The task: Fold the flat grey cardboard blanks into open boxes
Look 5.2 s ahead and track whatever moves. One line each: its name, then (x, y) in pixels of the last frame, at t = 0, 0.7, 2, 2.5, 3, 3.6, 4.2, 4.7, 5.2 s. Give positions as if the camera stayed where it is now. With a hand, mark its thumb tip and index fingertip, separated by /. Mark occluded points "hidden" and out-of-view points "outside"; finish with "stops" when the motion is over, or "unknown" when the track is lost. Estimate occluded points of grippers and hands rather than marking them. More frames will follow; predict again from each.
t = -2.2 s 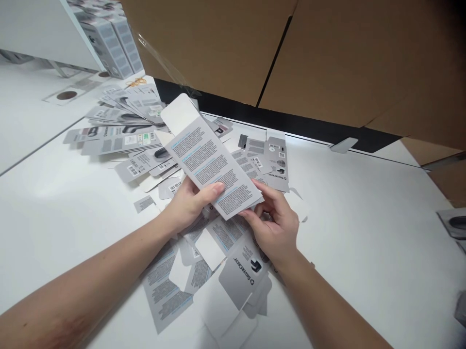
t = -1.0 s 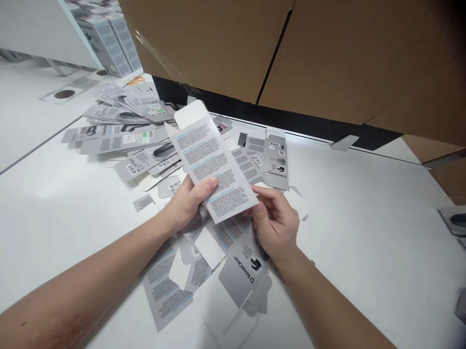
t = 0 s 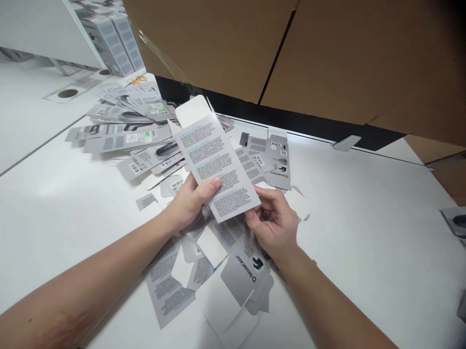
grey printed cardboard box: (218, 165) (249, 171) hidden outside stops
grey printed cardboard box blank: (236, 260) (236, 260) (236, 260) (236, 260) (236, 260) (264, 256) (253, 198) (255, 221) (232, 158)
left hand: (219, 177)/(226, 163) (245, 226)/(239, 181) (244, 219)/(243, 204) (245, 223)/(245, 213) (246, 222)/(246, 212) (253, 244)/(248, 205) (228, 183)/(237, 177) (241, 205)/(236, 189) (209, 152)/(196, 185)
right hand: (239, 209)/(247, 190) (233, 217)/(249, 182) unknown

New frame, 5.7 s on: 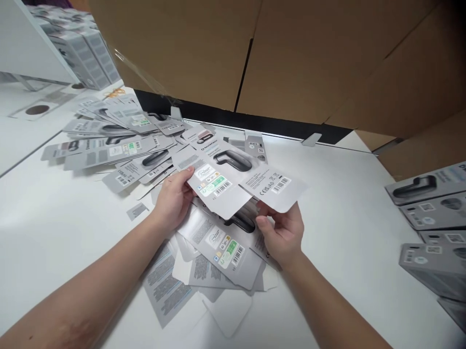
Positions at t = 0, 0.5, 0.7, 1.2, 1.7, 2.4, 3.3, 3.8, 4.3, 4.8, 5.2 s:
grey printed cardboard box blank: (226, 172) (232, 176) (230, 176) (230, 181) (230, 182) (214, 190) (204, 179) (208, 170) (213, 171) (211, 175) (207, 170)
left hand: (195, 165)/(196, 176) (204, 169)/(201, 184) (207, 172)/(202, 192) (207, 172)/(205, 193) (206, 174)/(209, 186) (177, 183)/(227, 179) (205, 184)/(217, 175) (209, 171)/(203, 162) (208, 170)/(209, 158) (205, 169)/(204, 158) (215, 178)/(202, 156)
right hand: (254, 214)/(263, 200) (252, 208)/(262, 201) (243, 212)/(251, 218) (245, 211)/(241, 203) (240, 217)/(238, 206) (228, 241)/(230, 211) (224, 233)/(222, 216) (268, 199)/(270, 202) (243, 210)/(245, 220) (243, 213)/(244, 219) (244, 212)/(248, 219)

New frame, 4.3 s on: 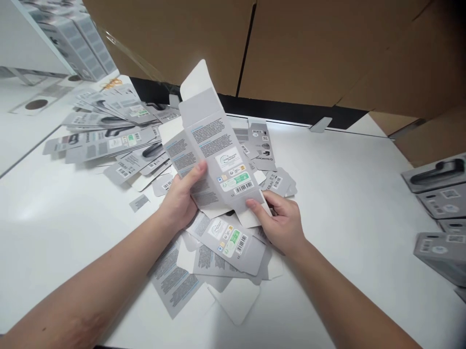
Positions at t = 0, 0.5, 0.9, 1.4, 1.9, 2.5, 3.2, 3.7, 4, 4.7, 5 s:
grey printed cardboard box blank: (213, 158) (212, 163) (207, 157) (207, 158) (205, 166) (203, 164) (219, 182) (223, 184) (222, 180) (217, 175) (221, 175)
left hand: (208, 158)/(209, 146) (205, 157)/(205, 147) (216, 166)/(202, 145) (198, 152)/(207, 149) (196, 150)/(206, 152) (197, 148)/(209, 150) (219, 174)/(225, 165) (226, 184)/(227, 171) (222, 178)/(231, 169) (204, 168)/(223, 159) (201, 170)/(223, 161)
right hand: (246, 199)/(249, 210) (247, 202)/(247, 209) (248, 201)/(251, 209) (265, 194)/(255, 186) (257, 197)/(253, 184) (248, 206)/(239, 199) (247, 212)/(249, 217) (248, 215)/(263, 231) (253, 212)/(265, 224) (255, 202)/(254, 178) (249, 202)/(253, 179)

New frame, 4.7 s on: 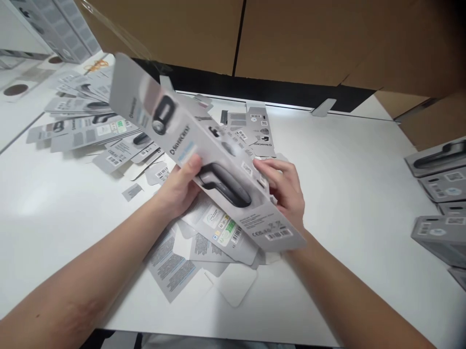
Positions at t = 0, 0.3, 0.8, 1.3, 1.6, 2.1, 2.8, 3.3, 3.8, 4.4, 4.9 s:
grey printed cardboard box blank: (211, 160) (215, 160) (203, 156) (208, 157) (215, 162) (218, 162) (198, 144) (198, 139) (182, 136) stops
left hand: (194, 150)/(217, 143) (191, 152)/(218, 146) (181, 124)/(207, 133) (184, 126)/(214, 144) (196, 139)/(225, 153) (210, 156)/(223, 144) (172, 123)/(213, 127) (182, 129)/(202, 121) (166, 117)/(203, 124) (174, 128)/(205, 130) (172, 121)/(206, 127)
right hand: (251, 188)/(251, 162) (245, 187)/(250, 165) (251, 195)/(247, 175) (237, 204)/(237, 197) (231, 211)/(238, 202) (248, 191)/(261, 209) (234, 197)/(247, 212) (250, 180)/(256, 197) (250, 187)/(260, 206) (257, 184)/(271, 202) (252, 189)/(252, 201)

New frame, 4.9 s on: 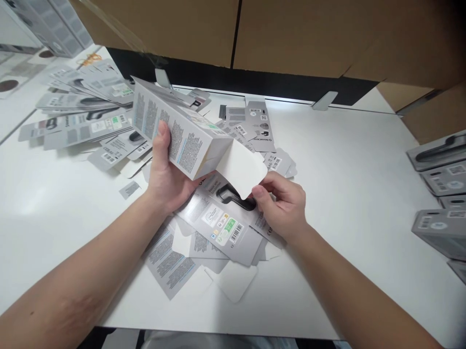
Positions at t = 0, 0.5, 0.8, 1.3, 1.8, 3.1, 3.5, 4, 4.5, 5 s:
grey printed cardboard box blank: (182, 131) (189, 134) (189, 135) (188, 138) (198, 141) (206, 147) (206, 148) (206, 147) (210, 152) (207, 146)
left hand: (167, 114)/(203, 121) (178, 130)/(208, 133) (177, 121)/(211, 127) (174, 115)/(204, 126) (202, 141)/(212, 137) (213, 161)/(216, 144) (212, 160)/(218, 145) (214, 160)/(221, 143) (219, 170)/(223, 149) (213, 163)/(223, 148)
right hand: (251, 184)/(252, 197) (241, 192)/(251, 208) (247, 182)/(258, 214) (235, 199)/(257, 152) (236, 199)/(268, 151) (229, 204)/(263, 165) (228, 205)/(260, 168) (227, 211)/(266, 167) (233, 208)/(276, 171) (233, 207)/(272, 175)

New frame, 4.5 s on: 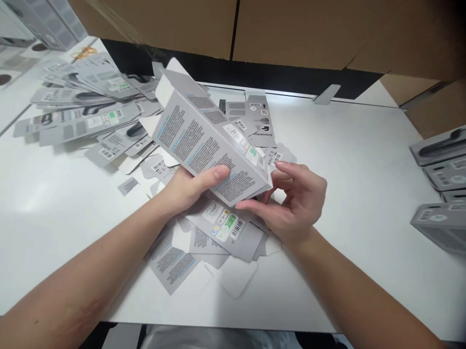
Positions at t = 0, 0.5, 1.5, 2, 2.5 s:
grey printed cardboard box blank: (210, 145) (206, 139) (200, 134) (210, 143) (215, 147)
left hand: (218, 164)/(222, 144) (212, 157)/(223, 142) (199, 136)/(225, 138) (219, 166)/(231, 153) (218, 173)/(238, 165)
right hand: (233, 204)/(277, 165) (233, 203)/(273, 169) (231, 207)/(261, 167) (238, 202)/(263, 169) (235, 200)/(257, 171)

